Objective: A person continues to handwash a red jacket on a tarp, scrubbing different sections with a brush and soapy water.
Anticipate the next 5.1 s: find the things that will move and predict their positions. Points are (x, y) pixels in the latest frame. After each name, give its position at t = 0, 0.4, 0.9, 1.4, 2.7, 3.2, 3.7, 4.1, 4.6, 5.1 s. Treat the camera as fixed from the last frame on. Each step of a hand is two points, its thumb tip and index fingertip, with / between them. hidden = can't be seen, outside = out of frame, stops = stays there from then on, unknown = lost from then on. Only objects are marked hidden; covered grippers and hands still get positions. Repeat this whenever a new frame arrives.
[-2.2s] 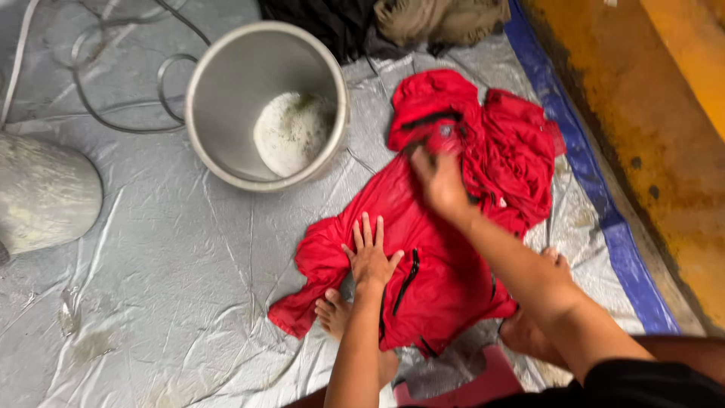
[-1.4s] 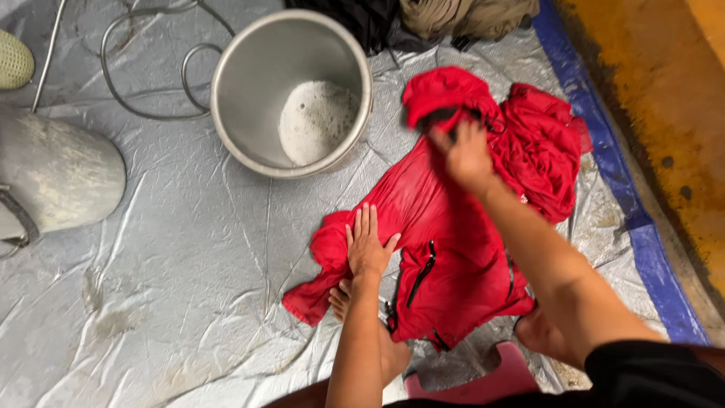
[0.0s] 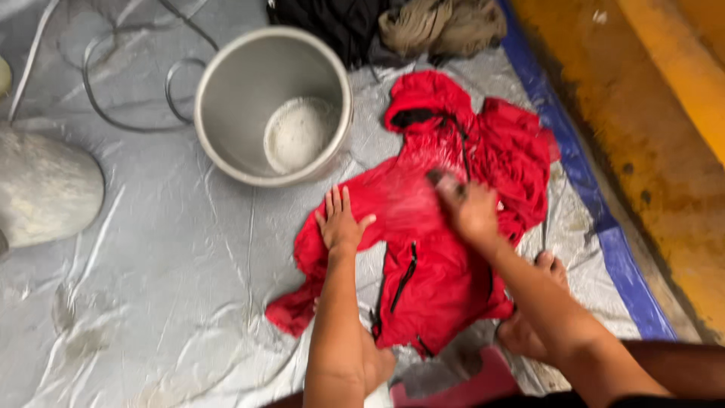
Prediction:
dark scrub brush: (446, 186) (454, 173) (404, 185) (368, 188) (450, 126) (461, 156) (446, 190) (439, 175) (398, 180) (356, 195)
left hand: (377, 222)/(347, 193) (394, 244)/(367, 211) stops
right hand: (448, 201)/(439, 187) (451, 196)/(446, 172) (414, 190)/(404, 170) (379, 206)/(360, 194) (449, 141)/(430, 125) (458, 178)/(452, 156) (448, 210)/(438, 194) (437, 200)/(429, 179) (411, 194)/(397, 180) (366, 210)/(350, 202)

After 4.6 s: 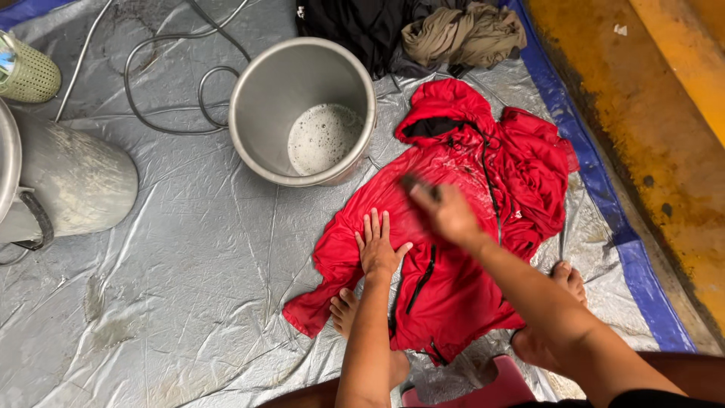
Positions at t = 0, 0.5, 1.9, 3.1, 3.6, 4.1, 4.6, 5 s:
red hooded jacket: (451, 219) (455, 215) (480, 200) (493, 190) (488, 196) (487, 198) (492, 199) (492, 206)
dark scrub brush: (420, 189) (381, 203) (490, 160) (453, 170) (465, 177) stops
left hand: (413, 249)/(387, 218) (414, 249)/(388, 220) (479, 245)/(479, 202) (378, 232)/(361, 226) (389, 242)/(379, 235) (403, 249)/(398, 242) (388, 268)/(381, 260) (390, 282)/(387, 281)
right hand: (432, 204)/(418, 190) (388, 218)/(373, 209) (489, 177)/(486, 154) (451, 186)/(448, 162) (411, 225)/(411, 221) (424, 213)/(427, 209) (405, 284)/(402, 275) (407, 306)/(397, 291)

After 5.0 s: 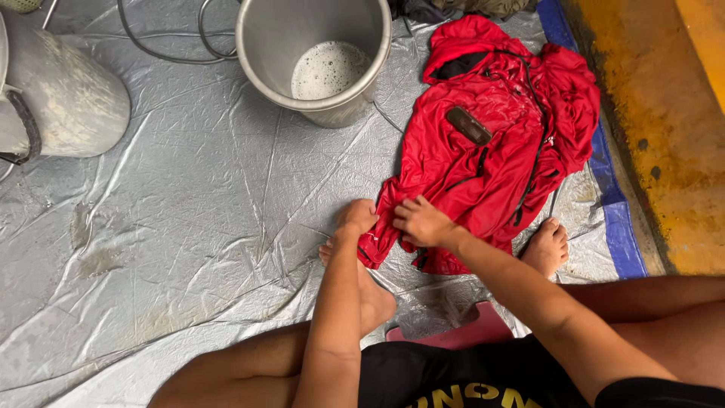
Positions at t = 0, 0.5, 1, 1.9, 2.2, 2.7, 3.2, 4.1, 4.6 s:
red hooded jacket: (494, 145) (489, 142) (490, 142) (488, 137) (488, 135) (483, 132) (468, 127) stops
dark scrub brush: (468, 125) (468, 125) (468, 125) (458, 127) (458, 126) (449, 59) (354, 92) (384, 93) (415, 53)
grey plastic wash bucket: (314, 43) (314, 43) (314, 43) (314, 43) (314, 43) (314, 43) (328, 43) (386, 75) (336, 42)
left hand: (385, 222)/(381, 222) (343, 184)/(325, 173) (341, 202)/(337, 196) (371, 196)/(358, 181) (380, 190)/(364, 172) (390, 188)/(373, 170) (358, 114)/(367, 112) (393, 152)/(389, 147) (352, 112)/(359, 112)
right hand: (400, 245)/(391, 230) (383, 215)/(385, 211) (396, 229)/(391, 210) (461, 145)/(470, 128) (459, 141)/(450, 117) (444, 83)/(459, 45) (366, 116)/(355, 82) (375, 116)/(375, 91) (423, 77)/(422, 35)

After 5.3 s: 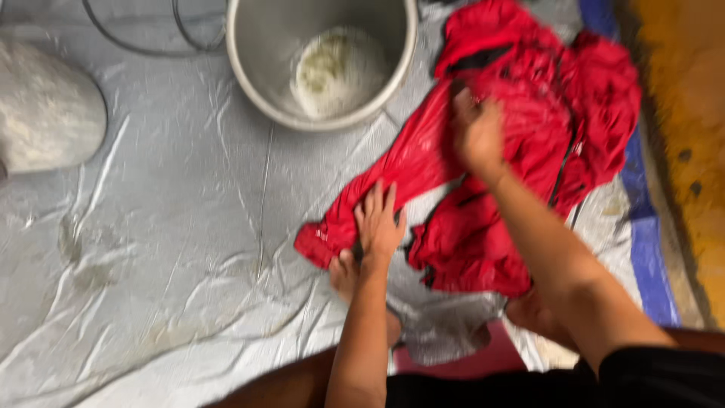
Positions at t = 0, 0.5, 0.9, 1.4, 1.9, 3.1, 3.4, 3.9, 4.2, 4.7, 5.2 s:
red hooded jacket: (504, 150) (503, 152) (500, 151) (503, 156) (505, 155) (511, 150) (505, 152) (506, 153) (509, 155) (517, 159) (518, 155)
dark scrub brush: (464, 100) (396, 176) (423, 166) (411, 173) (426, 156) (428, 121) (387, 160) (438, 146) (418, 165) (450, 120) (418, 175)
left hand: (407, 215)/(395, 186) (406, 221)/(379, 182) (393, 206)/(379, 177) (386, 212)/(379, 175) (388, 217)/(377, 176) (391, 217)/(359, 171) (389, 216)/(359, 170) (391, 216)/(373, 175) (392, 217)/(376, 178) (398, 209)/(387, 183) (411, 215)/(398, 202)
right hand: (457, 119)/(465, 83) (399, 191)/(380, 180) (418, 186)/(410, 162) (405, 178)/(417, 195) (442, 172)/(436, 145) (408, 123)/(429, 113) (385, 166)/(393, 161) (427, 158)/(439, 153) (401, 172)/(419, 168) (445, 142)/(465, 125) (425, 193)/(421, 165)

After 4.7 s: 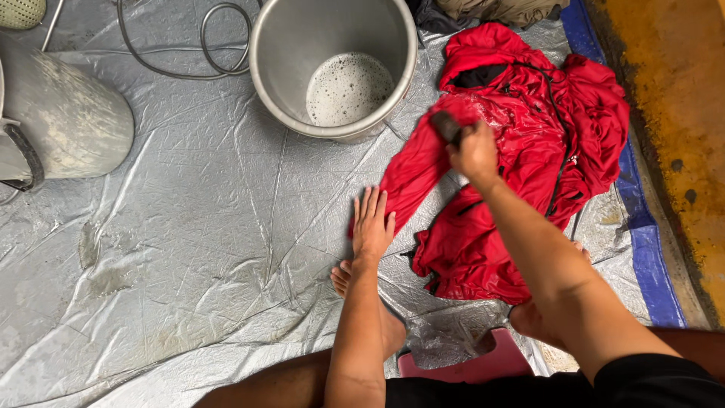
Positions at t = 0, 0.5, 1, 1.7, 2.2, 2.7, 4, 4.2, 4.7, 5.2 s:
dark scrub brush: (449, 129) (418, 180) (413, 184) (409, 183) (423, 181) (443, 141) (443, 151) (457, 170) (466, 165) (466, 165)
left hand: (400, 213)/(389, 188) (413, 220)/(400, 207) (406, 228)/(395, 215) (400, 225)/(400, 214) (401, 232)/(400, 213) (402, 233)/(399, 220) (397, 228)/(397, 219) (397, 230)/(395, 220) (383, 236)/(381, 211) (385, 234)/(385, 211)
right hand: (445, 150)/(462, 134) (425, 198)/(421, 171) (412, 198)/(404, 183) (406, 188)/(410, 178) (443, 194)/(430, 177) (444, 157)/(426, 137) (438, 175)/(437, 160) (448, 174)/(474, 170) (380, 228)/(383, 226) (389, 228)/(380, 219)

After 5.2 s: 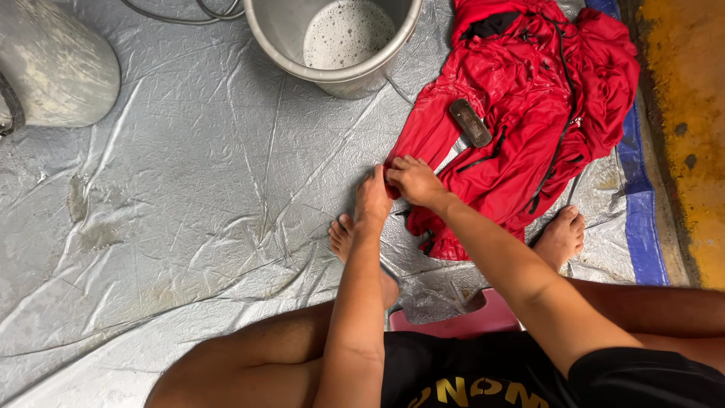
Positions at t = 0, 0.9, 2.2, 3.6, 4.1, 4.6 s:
dark scrub brush: (469, 122) (469, 122) hidden (459, 111) (432, 137) (407, 139)
left hand: (384, 194)/(385, 171) (383, 179)/(381, 177) (390, 177)/(383, 176) (402, 211)/(375, 172) (411, 195)/(412, 165) (397, 218)/(393, 189)
right hand: (388, 187)/(380, 179) (465, 224)/(469, 222) (407, 113)/(405, 108) (458, 132)/(456, 100) (433, 159)/(430, 128) (416, 139)/(409, 113)

